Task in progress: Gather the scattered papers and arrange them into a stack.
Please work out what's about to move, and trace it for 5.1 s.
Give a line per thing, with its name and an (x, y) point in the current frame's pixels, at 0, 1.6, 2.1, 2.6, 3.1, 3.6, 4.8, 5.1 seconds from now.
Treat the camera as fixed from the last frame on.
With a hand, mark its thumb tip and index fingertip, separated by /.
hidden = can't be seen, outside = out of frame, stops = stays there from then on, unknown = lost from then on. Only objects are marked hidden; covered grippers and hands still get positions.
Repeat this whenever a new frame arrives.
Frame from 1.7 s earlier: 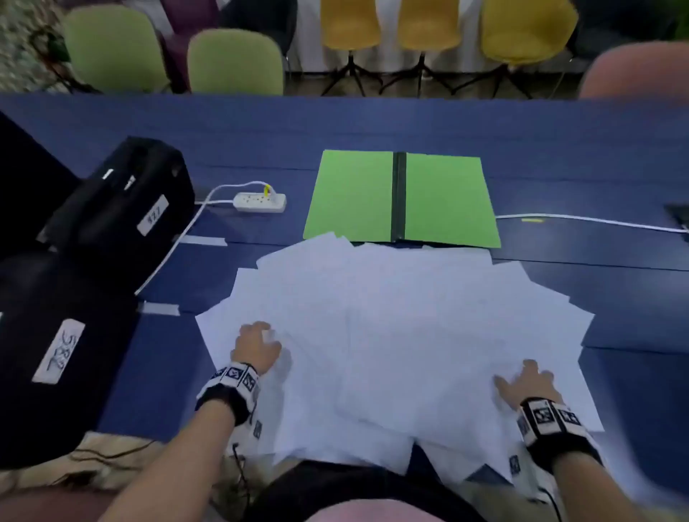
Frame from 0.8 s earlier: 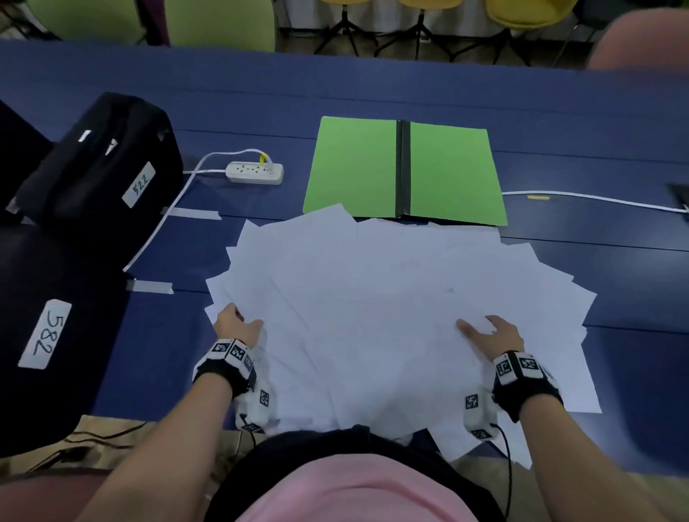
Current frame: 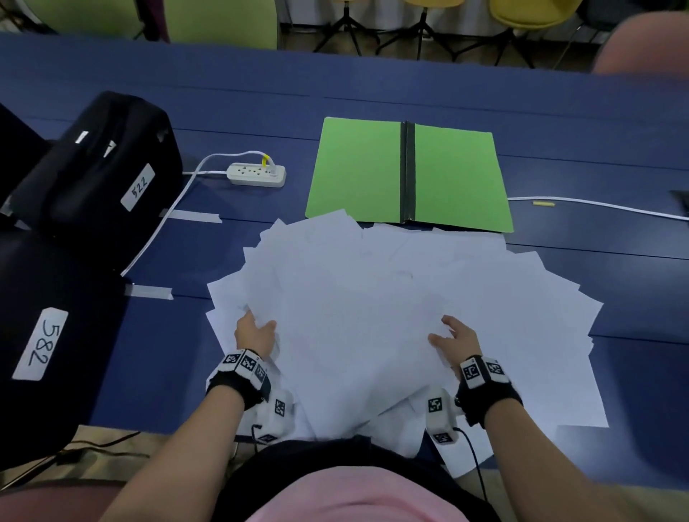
white paper sheets: (393, 326) (402, 333) (397, 333) (395, 328) (400, 328) (436, 301) (387, 329) (384, 330)
left hand: (271, 322)/(264, 309) (309, 342)/(278, 341) (300, 345)/(271, 338) (299, 348)/(273, 341) (300, 346)/(273, 339) (296, 348)/(273, 341) (331, 326)/(298, 333) (332, 330)/(298, 334)
right hand: (431, 336)/(440, 318) (512, 344)/(543, 348) (527, 353)/(558, 379) (525, 344)/(541, 353) (513, 340)/(526, 356) (608, 293)/(618, 300) (447, 329)/(467, 327) (431, 328)/(435, 326)

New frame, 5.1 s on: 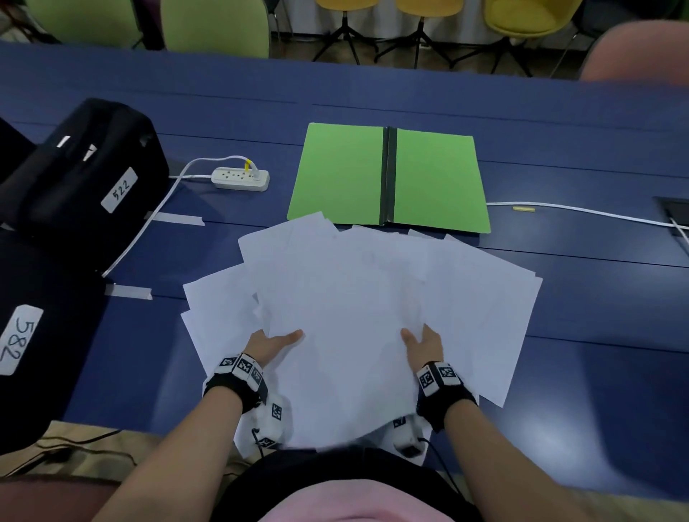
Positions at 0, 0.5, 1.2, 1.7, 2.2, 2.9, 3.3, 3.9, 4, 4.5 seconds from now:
white paper sheets: (355, 332) (354, 332) (353, 331) (393, 300) (354, 331) (343, 332) (339, 331) (347, 326) (344, 330) (343, 336)
left hand: (303, 331)/(272, 334) (292, 346)/(278, 343) (271, 349)/(257, 350) (267, 342)/(253, 345) (310, 335)/(283, 340) (287, 354)/(279, 349) (289, 355)/(280, 351) (268, 349)/(255, 343) (268, 349)/(257, 346) (331, 342)/(332, 336)
right hand: (402, 330)/(407, 329) (461, 341)/(493, 343) (444, 343)/(448, 338) (527, 284)/(535, 290) (428, 326)/(444, 318) (453, 344)/(483, 342) (449, 344)/(450, 346) (471, 357)/(468, 360) (462, 358)/(462, 358) (422, 357)/(438, 363)

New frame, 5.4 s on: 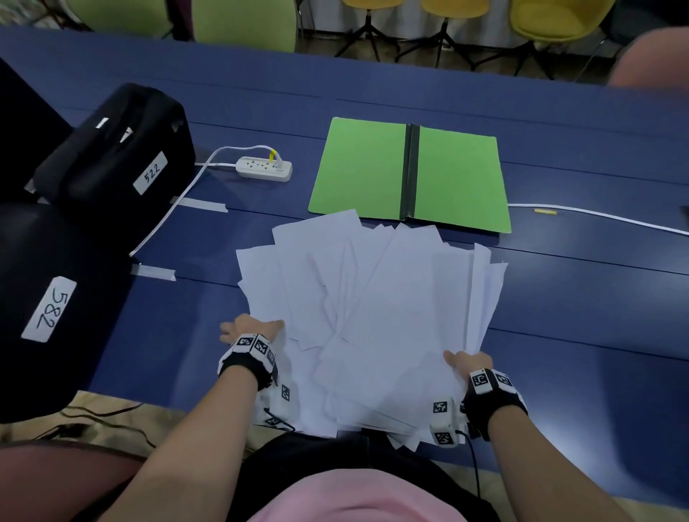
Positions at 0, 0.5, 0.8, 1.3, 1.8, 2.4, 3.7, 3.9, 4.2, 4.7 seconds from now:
white paper sheets: (369, 325) (366, 319) (354, 301) (355, 266) (393, 325) (387, 323) (386, 325) (391, 328) (387, 328) (385, 327)
left hand: (280, 326)/(253, 328) (266, 290)/(264, 284) (215, 237)/(212, 226) (272, 216)/(260, 203) (337, 307)/(331, 301) (296, 297)/(286, 302) (303, 321)/(290, 320) (310, 326)/(306, 327) (312, 321)/(301, 322) (310, 304)/(294, 311)
right hand: (451, 358)/(462, 365) (452, 360)/(466, 367) (449, 359)/(463, 367) (447, 356)/(461, 368) (440, 345)/(444, 359) (438, 349)/(451, 359) (456, 359)/(466, 366) stops

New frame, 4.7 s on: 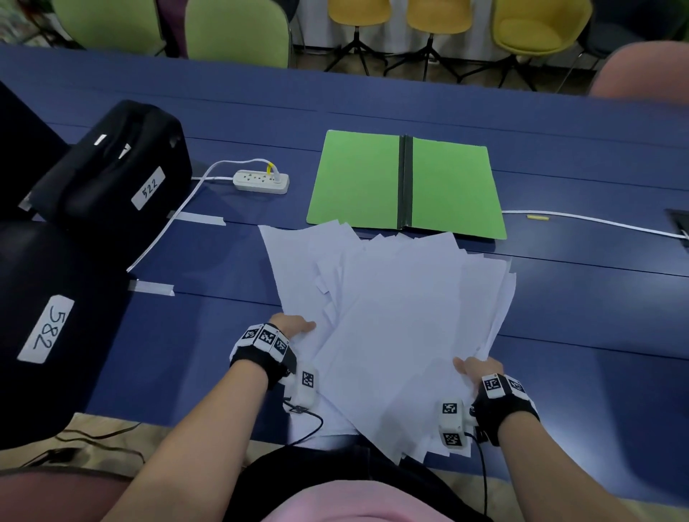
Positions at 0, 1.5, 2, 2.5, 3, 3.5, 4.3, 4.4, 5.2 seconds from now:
white paper sheets: (388, 336) (381, 326) (380, 301) (384, 326) (385, 328) (384, 330) (388, 322) (391, 321) (355, 336)
left hand: (312, 315)/(296, 323) (349, 313)/(324, 302) (317, 283)/(319, 269) (303, 310)/(304, 299) (304, 320)/(311, 322) (322, 328)/(321, 330) (285, 326)/(277, 299) (291, 334)/(288, 307) (311, 306)/(274, 300)
right hand: (459, 365)/(470, 372) (453, 371)/(465, 380) (465, 377)/(462, 378) (440, 376)/(452, 375) (460, 337)/(450, 356) (448, 364)/(453, 368) (449, 340)/(455, 338) (448, 337)/(456, 339) (431, 339)/(422, 332)

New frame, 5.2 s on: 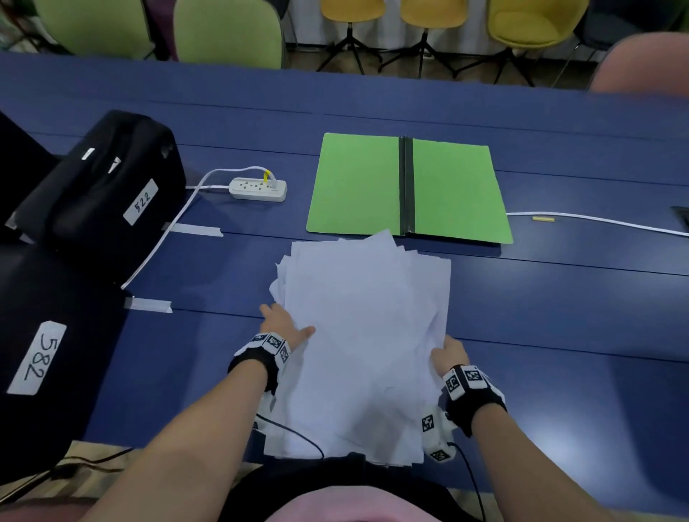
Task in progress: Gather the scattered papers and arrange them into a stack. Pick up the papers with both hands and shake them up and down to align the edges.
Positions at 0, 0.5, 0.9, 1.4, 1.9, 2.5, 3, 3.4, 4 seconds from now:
white paper sheets: (361, 350) (357, 348) (364, 328) (369, 329) (404, 211) (398, 253) (401, 235) (402, 254) (386, 258)
left hand: (314, 320)/(276, 314) (310, 325)/(288, 323) (310, 344)/(300, 341) (323, 335)/(315, 325) (342, 255)/(330, 241) (334, 283)/(325, 265) (345, 276)/(332, 260) (368, 273)/(344, 264) (331, 280)/(321, 263)
right hand: (440, 351)/(430, 343) (405, 352)/(419, 344) (422, 360)/(414, 345) (417, 379)/(413, 354) (440, 279)/(452, 267) (453, 300)/(463, 286) (452, 283)/(467, 271) (438, 294)/(447, 276) (444, 298)/(456, 277)

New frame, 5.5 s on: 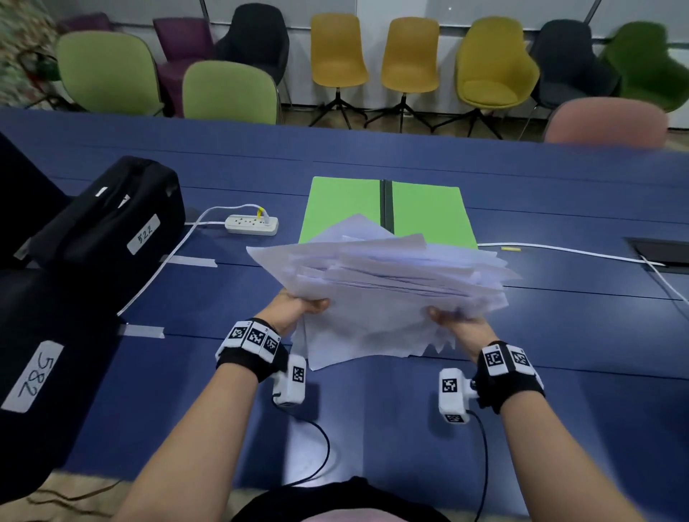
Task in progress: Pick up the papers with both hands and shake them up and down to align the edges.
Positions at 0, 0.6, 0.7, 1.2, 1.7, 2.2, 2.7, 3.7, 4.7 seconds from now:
white paper sheets: (379, 291) (375, 283) (378, 290) (378, 270) (369, 269) (378, 277) (377, 256) (396, 276) (383, 271)
left hand: (330, 306)/(331, 283) (331, 304)/(327, 275) (336, 303)/(330, 274) (332, 274)/(316, 273) (337, 278)/(321, 268) (337, 292)/(329, 269) (344, 265)/(331, 242) (377, 239)/(362, 228) (350, 284)/(345, 262)
right hand: (422, 307)/(425, 308) (450, 322)/(455, 311) (466, 319)/(470, 306) (459, 300)/(456, 279) (410, 349)/(418, 292) (415, 321)/(430, 314) (428, 265)/(433, 255) (430, 294)/(442, 272) (432, 262)/(439, 249)

